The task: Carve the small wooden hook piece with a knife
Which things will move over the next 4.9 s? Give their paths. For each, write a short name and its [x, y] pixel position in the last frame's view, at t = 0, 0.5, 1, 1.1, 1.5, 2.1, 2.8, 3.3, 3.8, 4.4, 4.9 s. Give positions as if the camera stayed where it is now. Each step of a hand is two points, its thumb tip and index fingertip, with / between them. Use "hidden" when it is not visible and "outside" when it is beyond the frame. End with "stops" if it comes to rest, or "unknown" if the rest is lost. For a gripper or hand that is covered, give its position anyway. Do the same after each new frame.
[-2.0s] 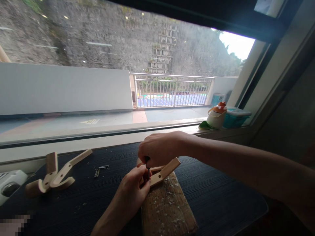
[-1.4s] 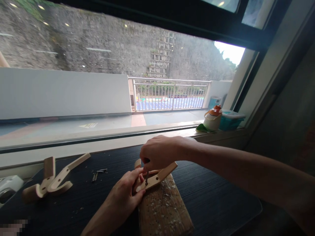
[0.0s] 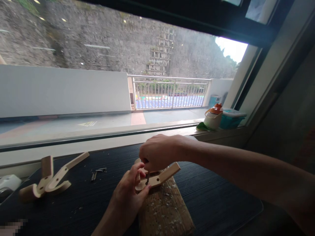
red and black hand tool: [148, 172] [147, 173] [146, 171] [147, 166] [144, 168] [144, 166] [144, 167] [147, 166] [144, 167] stops
left hand: [147, 183]/[144, 165] [150, 182]/[149, 172] [150, 181]/[149, 179] [149, 181]/[149, 179] [149, 181]/[149, 180] [149, 180]/[150, 179] [149, 180]/[149, 181] [149, 181]/[150, 179] [148, 185]/[149, 174] stops
right hand: [148, 167]/[153, 167] [147, 167]/[153, 167] [146, 167]/[147, 164] [149, 171]/[148, 165] [150, 167]/[150, 166] [149, 166]/[148, 167] [149, 163]/[150, 163] [153, 167]/[146, 167] [148, 168]/[150, 169] [149, 170]/[147, 169] [146, 168]/[147, 168]

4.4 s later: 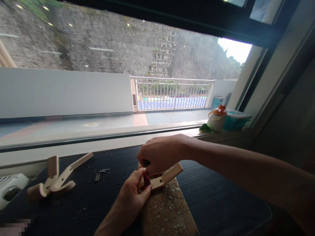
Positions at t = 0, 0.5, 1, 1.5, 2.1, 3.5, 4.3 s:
left hand: [151, 184]/[152, 174] [152, 183]/[153, 175] [152, 183]/[152, 178] [152, 182]/[151, 182] stops
right hand: [153, 172]/[151, 171] [150, 170]/[151, 170] [149, 172]/[153, 171] [151, 169]/[147, 170] [152, 168]/[149, 171] [149, 167]/[146, 169] [141, 161]/[142, 159]

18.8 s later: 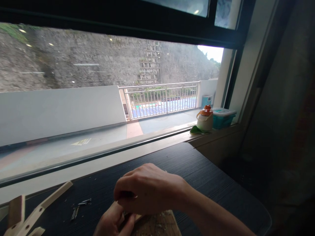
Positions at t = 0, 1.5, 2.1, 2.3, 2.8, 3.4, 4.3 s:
red and black hand tool: [126, 202] hidden [128, 193] [129, 189] [127, 191] [124, 193] [119, 196]
small wooden hook piece: hidden [140, 217] [142, 214] [143, 211] [163, 176] [139, 217] [164, 175]
right hand: [123, 202]/[121, 202] [118, 194]/[116, 195] [124, 192]/[116, 189] [125, 191]/[120, 191] [114, 202]/[108, 198] [115, 198]/[112, 183] [116, 204]/[109, 194]

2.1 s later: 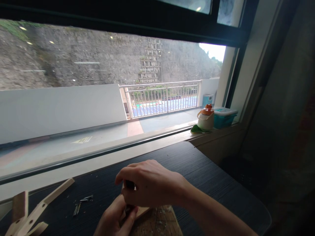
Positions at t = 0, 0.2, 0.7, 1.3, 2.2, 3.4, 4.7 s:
red and black hand tool: [129, 190] [130, 187] [128, 188] [126, 190] [121, 193] [128, 182] [122, 193]
small wooden hook piece: [143, 210] [144, 208] [164, 174] [140, 214] [165, 173] [145, 209] [165, 173]
left hand: [138, 208]/[138, 206] [138, 207]/[138, 207] [135, 212]/[136, 208] [136, 208]/[139, 200] [136, 213]/[138, 201] [139, 209]/[138, 206] [137, 214]/[136, 210]
right hand: [125, 189]/[118, 186] [127, 188]/[122, 188] [116, 199]/[110, 194] [117, 194]/[114, 180] [118, 200]/[111, 191] [119, 186]/[127, 178] [122, 201]/[121, 198]

